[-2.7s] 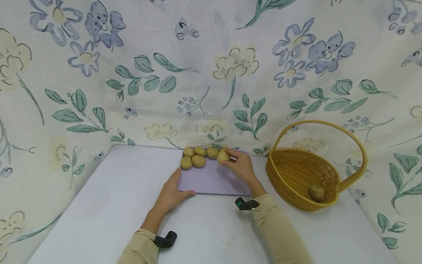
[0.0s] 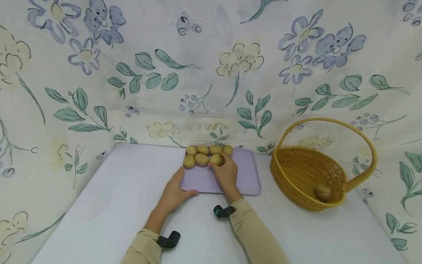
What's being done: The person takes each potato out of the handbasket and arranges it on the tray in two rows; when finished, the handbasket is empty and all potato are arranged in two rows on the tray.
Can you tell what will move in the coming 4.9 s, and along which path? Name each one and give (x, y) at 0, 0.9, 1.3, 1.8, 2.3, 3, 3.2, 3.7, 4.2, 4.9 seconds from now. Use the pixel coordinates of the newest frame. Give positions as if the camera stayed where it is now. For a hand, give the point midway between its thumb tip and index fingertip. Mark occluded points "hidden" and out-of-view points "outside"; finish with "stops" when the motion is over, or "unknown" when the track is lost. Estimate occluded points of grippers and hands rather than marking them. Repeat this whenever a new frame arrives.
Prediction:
right hand: (210, 158) (239, 147) (279, 153) (314, 169) (307, 166) (296, 162) (293, 163) (285, 162) (280, 162) (277, 162)

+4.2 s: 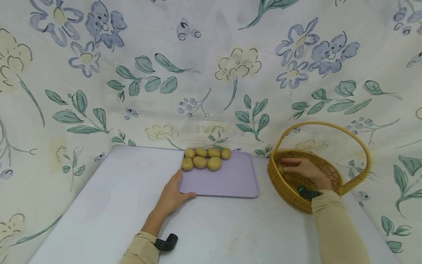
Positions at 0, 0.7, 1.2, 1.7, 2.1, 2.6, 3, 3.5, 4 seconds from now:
yellow potato: (280, 169) (280, 169) (279, 169) (279, 167) (281, 164) (281, 159) (268, 157) (248, 155) (235, 154)
right hand: (278, 165) (274, 164) (273, 168) (273, 165) (274, 162) (276, 158) (262, 154) (241, 153) (228, 153)

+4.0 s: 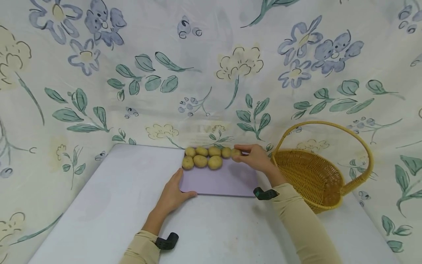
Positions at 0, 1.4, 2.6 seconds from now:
yellow potato: (236, 154) (227, 158) (227, 159)
right hand: (229, 152) (222, 156) (222, 158)

